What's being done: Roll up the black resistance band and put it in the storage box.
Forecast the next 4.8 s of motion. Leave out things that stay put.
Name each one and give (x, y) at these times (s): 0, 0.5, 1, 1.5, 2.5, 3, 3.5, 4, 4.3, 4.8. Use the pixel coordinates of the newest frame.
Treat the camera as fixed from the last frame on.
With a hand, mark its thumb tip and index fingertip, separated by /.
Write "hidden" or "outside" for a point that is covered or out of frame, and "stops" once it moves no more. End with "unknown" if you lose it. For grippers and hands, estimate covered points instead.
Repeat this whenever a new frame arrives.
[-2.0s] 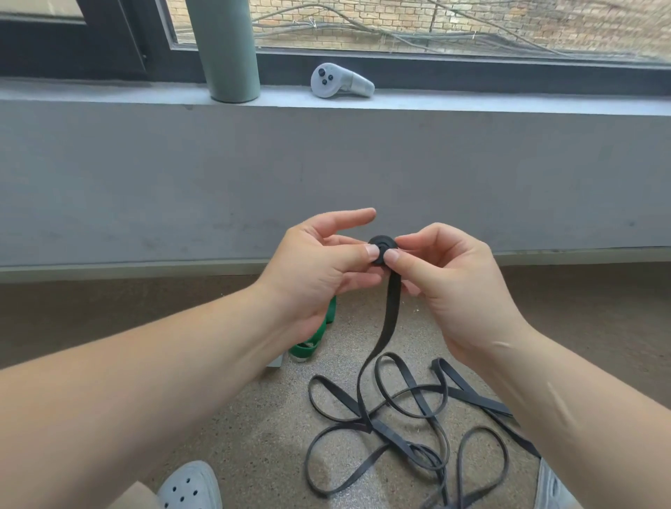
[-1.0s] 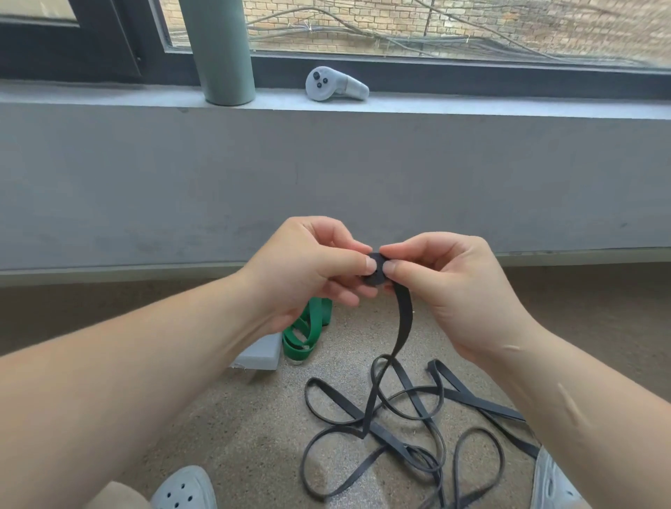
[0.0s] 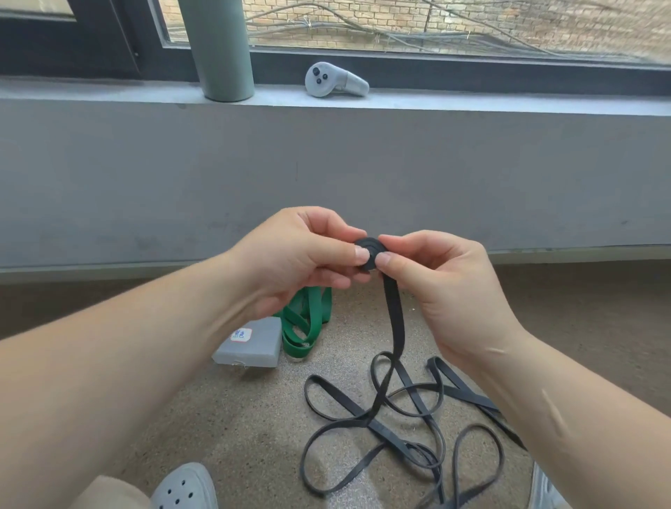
black resistance band: (371, 254) (367, 247) (373, 263) (376, 243) (375, 243) (374, 249) (377, 248) (373, 239) stops
left hand: (363, 265)/(359, 247) (361, 253)/(364, 234) (365, 269)/(356, 254) (368, 244)/(370, 228) (371, 246)/(372, 215) (369, 250)/(369, 235) (368, 251)/(354, 241) (368, 244)/(362, 228) (373, 240)/(351, 231) (366, 245)/(376, 221)
right hand: (379, 258)/(379, 244) (379, 250)/(382, 243) (380, 262)/(378, 247) (385, 247)/(388, 234) (388, 248)/(390, 233) (384, 252)/(389, 237) (389, 251)/(386, 231) (389, 245)/(392, 233) (385, 245)/(386, 224) (391, 244)/(396, 239)

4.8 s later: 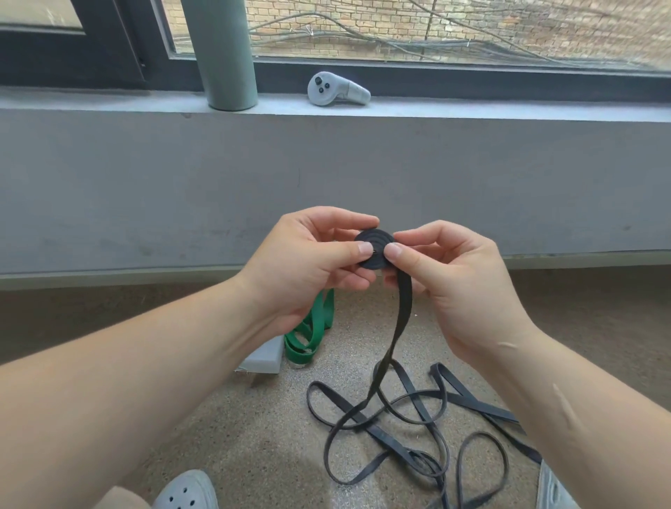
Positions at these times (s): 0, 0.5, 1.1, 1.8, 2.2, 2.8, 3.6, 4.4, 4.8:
left hand: (368, 253)/(377, 228) (377, 262)/(365, 248) (370, 258)/(367, 238) (371, 255)/(363, 234) (368, 264)/(364, 241) (371, 259)/(357, 241) (367, 251)/(359, 234) (370, 257)/(370, 234) (366, 242)/(364, 218)
right hand: (392, 251)/(397, 246) (395, 250)/(396, 243) (384, 256)/(388, 235) (391, 250)/(391, 235) (393, 257)/(387, 239) (391, 256)/(396, 244) (384, 259)/(391, 243) (391, 249)/(391, 232) (390, 248)/(389, 222)

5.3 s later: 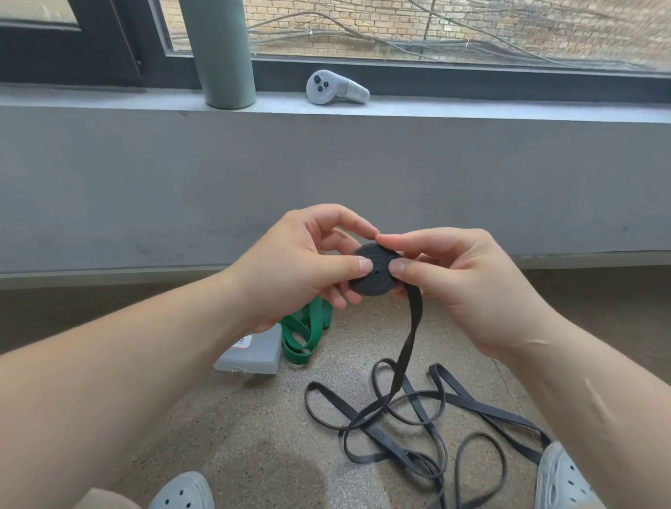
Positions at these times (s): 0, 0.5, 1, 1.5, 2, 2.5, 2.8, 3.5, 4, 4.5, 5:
black resistance band: (375, 269) (370, 246) (376, 271) (374, 241) (380, 242) (378, 270) (380, 266) (384, 266) (376, 240) (378, 259) (372, 234)
left hand: (365, 266)/(372, 243) (361, 248)/(359, 229) (370, 271)/(384, 244) (368, 244)/(358, 224) (378, 248)/(352, 228) (372, 270)/(348, 257) (370, 267)/(380, 243) (377, 275)/(388, 231) (371, 247)/(363, 219) (372, 259)/(372, 219) (367, 241)/(359, 214)
right hand: (392, 268)/(380, 243) (387, 252)/(387, 233) (388, 266)/(386, 247) (399, 243)/(405, 240) (393, 255)/(399, 228) (390, 267)/(382, 242) (396, 259)/(407, 246) (398, 260)/(399, 241) (400, 244)/(398, 220) (394, 262)/(381, 224) (393, 251)/(402, 228)

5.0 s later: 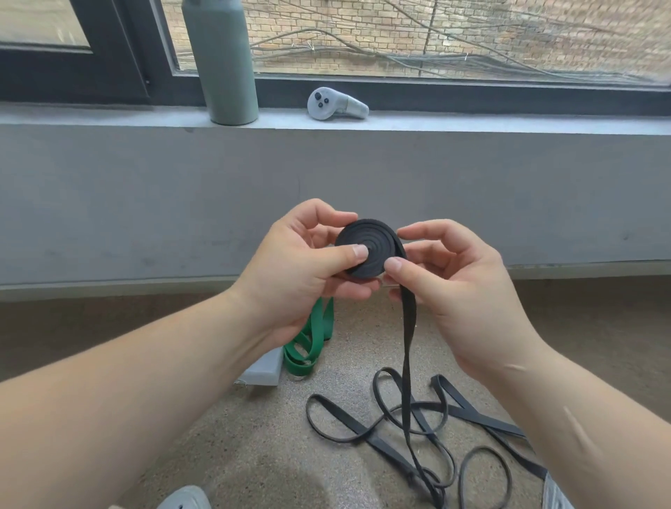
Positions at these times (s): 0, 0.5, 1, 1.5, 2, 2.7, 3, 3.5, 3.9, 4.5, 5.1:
black resistance band: (369, 249) (374, 265) (372, 247) (386, 273) (372, 255) (374, 251) (376, 276) (371, 250) (365, 281) (369, 265) (378, 264)
left hand: (364, 255)/(356, 229) (375, 270)/(376, 237) (375, 250)/(359, 226) (381, 273)/(391, 232) (366, 258)/(365, 230) (374, 262)/(348, 239) (371, 272)/(373, 248) (361, 247)/(366, 220) (353, 276)/(367, 253) (365, 264)/(370, 236) (373, 266)/(365, 224)
right hand: (389, 265)/(398, 243) (395, 265)/(391, 244) (396, 259)/(401, 241) (409, 264)/(407, 252) (404, 259)/(404, 248) (397, 262)/(398, 224) (398, 269)/(382, 241) (392, 259)/(400, 241) (385, 281)/(384, 262) (396, 259)/(410, 262) (401, 258)/(407, 246)

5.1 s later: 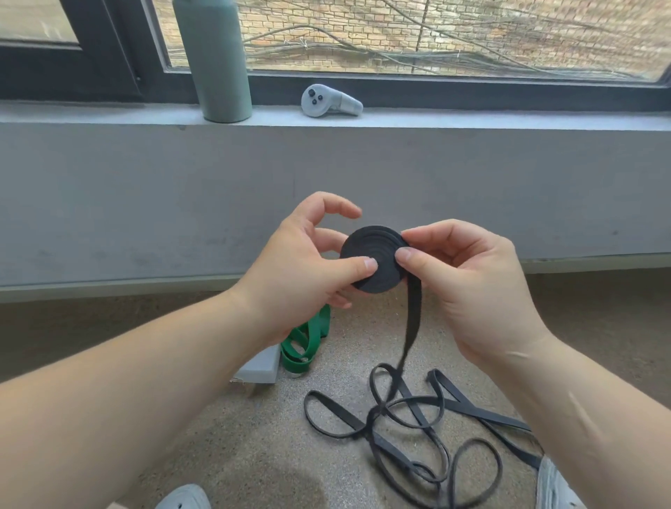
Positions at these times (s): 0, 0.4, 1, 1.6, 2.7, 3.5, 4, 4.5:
black resistance band: (374, 259) (368, 257) (373, 261) (368, 279) (372, 279) (382, 267) (376, 268) (369, 243)
left hand: (370, 261)/(361, 220) (367, 258)/(374, 223) (371, 249)/(346, 241) (375, 279)/(385, 239) (371, 284)/(389, 243) (375, 267)/(353, 248) (375, 268)/(371, 237) (362, 244)/(343, 221)
right hand: (397, 252)/(403, 241) (392, 256)/(397, 239) (396, 255)/(397, 236) (389, 265)/(395, 261) (395, 268)/(404, 243) (409, 250)/(404, 232) (404, 250)/(406, 240) (396, 253)/(402, 236)

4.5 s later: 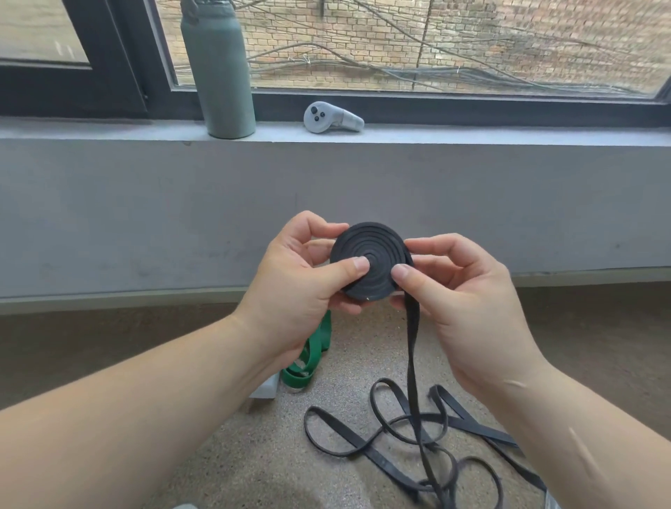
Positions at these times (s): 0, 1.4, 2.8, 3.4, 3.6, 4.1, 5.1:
black resistance band: (369, 261) (369, 267) (367, 259) (367, 299) (365, 298) (359, 255) (367, 280)
left hand: (362, 262)/(343, 239) (364, 265)/(359, 235) (359, 257)/(351, 225) (367, 290)/(385, 262) (367, 296)/(385, 264) (356, 255)/(344, 219) (370, 281)/(385, 242)
right hand: (396, 271)/(403, 254) (397, 270)/(404, 257) (401, 266)/(402, 243) (396, 281)/(391, 265) (392, 282)/(394, 264) (399, 266)/(407, 263) (404, 270)/(408, 257)

